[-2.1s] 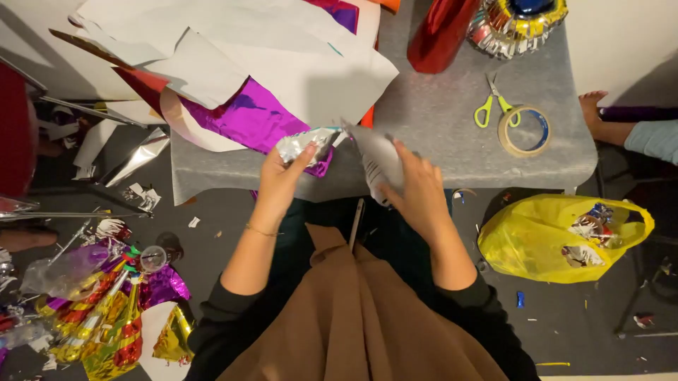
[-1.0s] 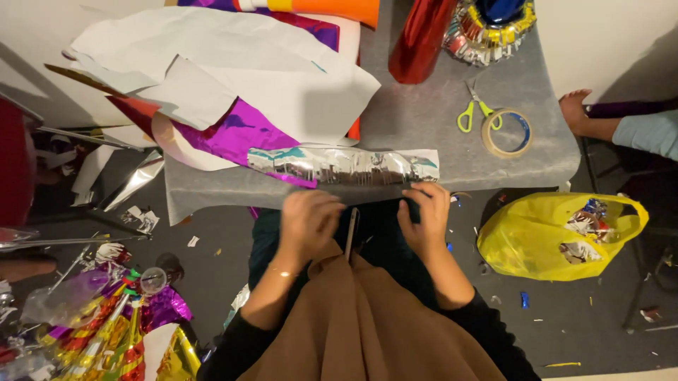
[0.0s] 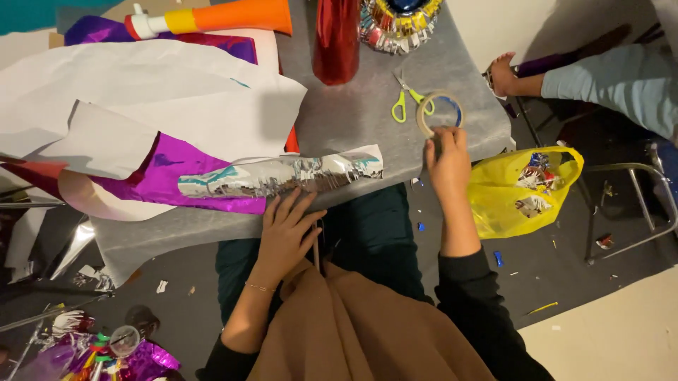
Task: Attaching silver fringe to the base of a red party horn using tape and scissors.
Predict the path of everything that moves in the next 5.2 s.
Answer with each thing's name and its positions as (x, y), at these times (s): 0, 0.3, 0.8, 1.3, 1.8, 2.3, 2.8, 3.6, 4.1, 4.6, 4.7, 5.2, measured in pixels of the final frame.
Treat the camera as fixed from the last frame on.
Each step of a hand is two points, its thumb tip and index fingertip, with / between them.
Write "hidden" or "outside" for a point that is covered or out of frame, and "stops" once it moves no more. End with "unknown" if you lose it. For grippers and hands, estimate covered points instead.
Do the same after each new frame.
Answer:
roll of clear tape: (440, 114) (445, 114) (377, 131) (300, 168) (284, 162) (299, 141) (309, 141) (314, 144) (315, 146) (316, 142) (312, 132) (347, 122)
green-handled scissors: (408, 96) (408, 96) (408, 96) (408, 96) (408, 96) (408, 96) (404, 114) (347, 133) (406, 108) (401, 110) stops
left hand: (320, 226)/(324, 212) (323, 228)/(326, 212) (313, 224)/(321, 215) (275, 183)/(278, 178) (274, 137)/(277, 136) (295, 118)/(281, 90) (309, 120)/(300, 88) (318, 133)/(308, 93) (315, 128)/(290, 74) (313, 134)/(264, 83) (304, 129)/(250, 84) (296, 132)/(232, 92)
right hand: (428, 142)/(434, 135) (435, 139)/(436, 136) (373, 170)/(372, 160) (310, 201)/(304, 191) (305, 158)/(311, 158) (336, 139)/(333, 127) (410, 128)/(421, 118) (366, 146)/(352, 127) (408, 121)/(420, 111) (314, 155)/(320, 153) (312, 151)/(317, 148) (356, 145)/(351, 138)

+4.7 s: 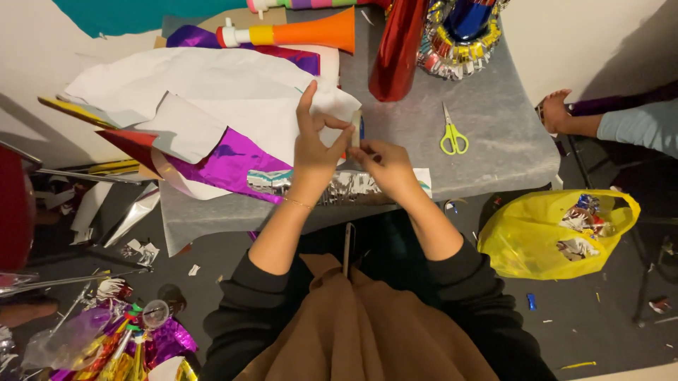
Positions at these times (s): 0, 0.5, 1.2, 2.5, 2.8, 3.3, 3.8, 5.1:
silver foil fringe strip: (343, 186) (343, 186) (315, 180) (340, 177) (327, 202) (300, 198) (300, 194) (299, 192)
roll of clear tape: (357, 133) (391, 128) (439, 128) stops
left hand: (348, 131)/(307, 84) (342, 132)/(291, 90) (303, 174)/(268, 136) (292, 217)/(298, 213) (287, 202)/(296, 209) (280, 194)/(291, 178) (295, 196)/(293, 180) (248, 185)/(312, 176)
right hand: (352, 154)/(356, 152) (395, 153)/(391, 146) (319, 181)/(321, 173) (311, 208)/(299, 166) (305, 231)/(292, 202) (312, 213)/(319, 184) (314, 204)/(334, 176) (313, 215)/(342, 179)

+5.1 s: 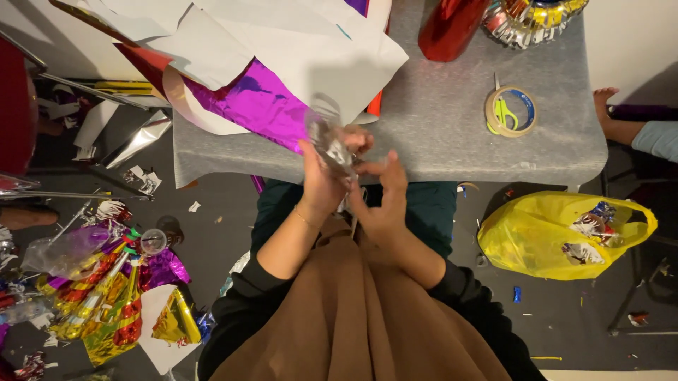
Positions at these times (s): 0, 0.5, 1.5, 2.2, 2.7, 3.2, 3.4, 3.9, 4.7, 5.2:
silver foil fringe strip: (339, 155) (360, 127) (370, 133) (352, 141) (354, 150) (360, 151) (360, 153) (356, 152) (354, 153) (346, 156)
left hand: (287, 138)/(357, 140) (365, 141)/(353, 120) (310, 116)/(302, 109) (314, 140)/(293, 129) (354, 170)/(345, 122) (332, 165)/(336, 153) (333, 177)/(337, 159) (337, 190)/(338, 155) stops
right hand: (351, 183)/(394, 150) (378, 140)/(405, 104) (414, 138)/(416, 96) (361, 130)/(356, 97) (351, 136)/(342, 112) (375, 146)/(364, 127) (375, 148)/(360, 139) (379, 145)/(357, 133) (353, 153)/(356, 149) (345, 153)/(357, 154)

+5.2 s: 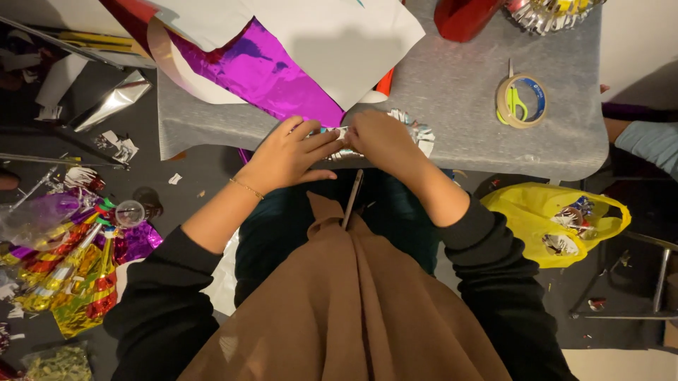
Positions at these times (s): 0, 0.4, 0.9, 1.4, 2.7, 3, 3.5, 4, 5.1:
silver foil fringe strip: (350, 142) (355, 144) (373, 138) (383, 146) (377, 126) (373, 119) (367, 126) (367, 122) (361, 128)
left hand: (344, 177)/(342, 142) (344, 176)/(339, 143) (333, 169)/(339, 136) (304, 138)/(314, 125) (374, 108)/(374, 102) (377, 103)/(378, 99) (368, 101)/(371, 97) (361, 98)/(365, 97) (362, 93)/(362, 92)
right hand: (348, 138)/(360, 140) (354, 136)/(379, 126) (403, 176)/(424, 112) (467, 158)/(459, 142) (390, 143)/(403, 123) (376, 130)/(395, 134) (373, 144)/(371, 138) (375, 122)/(376, 119) (370, 146)/(368, 141)

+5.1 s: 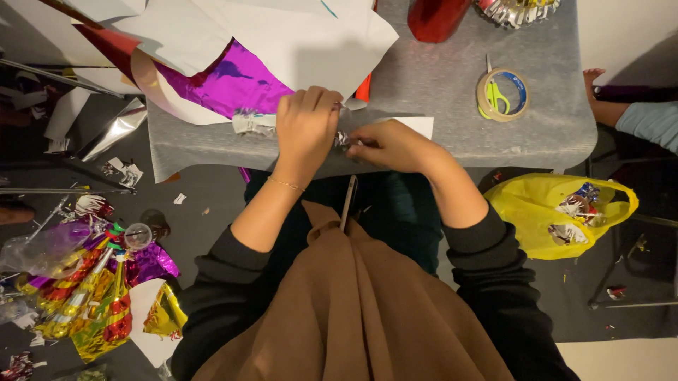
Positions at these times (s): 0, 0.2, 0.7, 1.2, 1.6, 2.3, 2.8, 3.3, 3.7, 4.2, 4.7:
silver foil fringe strip: (342, 137) (342, 138) (348, 133) (352, 130) (354, 129) (355, 124) (355, 132) (352, 135) (354, 121) stops
left hand: (339, 103)/(339, 102) (333, 105)/(335, 103) (342, 129)/(342, 116) (348, 123)/(346, 114) (343, 122)/(343, 116) (333, 116)/(333, 112) (336, 130)/(334, 124) (339, 134)/(335, 134) (337, 122)/(333, 126) (340, 114)/(336, 117) (339, 104)/(333, 109)
right hand: (352, 153)/(351, 148) (360, 146)/(354, 133) (379, 141)/(379, 126) (389, 141)/(387, 135) (386, 142)/(393, 123) (386, 134)/(389, 132) (407, 134)/(390, 130) (353, 151)/(359, 131) (348, 154)/(354, 149) stops

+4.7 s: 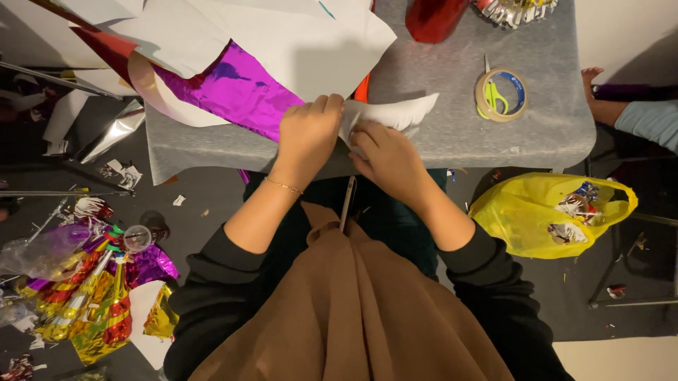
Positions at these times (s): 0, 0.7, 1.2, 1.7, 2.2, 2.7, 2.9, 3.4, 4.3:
silver foil fringe strip: (354, 119) (357, 121) (368, 143) (369, 145) (356, 136) (354, 151) (352, 155) (342, 154) (353, 132)
left hand: (340, 103)/(333, 108) (343, 121)/(341, 117) (357, 163)/(363, 115) (341, 161)/(353, 131) (343, 131)/(345, 113) (331, 138)/(333, 133) (330, 142)/(329, 139) (325, 136)/(327, 126) (341, 148)/(341, 127)
right hand: (352, 153)/(354, 143) (358, 151)/(357, 146) (376, 144)/(373, 137) (390, 133)/(386, 129) (374, 139)/(379, 123) (386, 147)/(394, 145) (389, 148)/(394, 143) (363, 165)/(369, 158) (352, 156)/(358, 142)

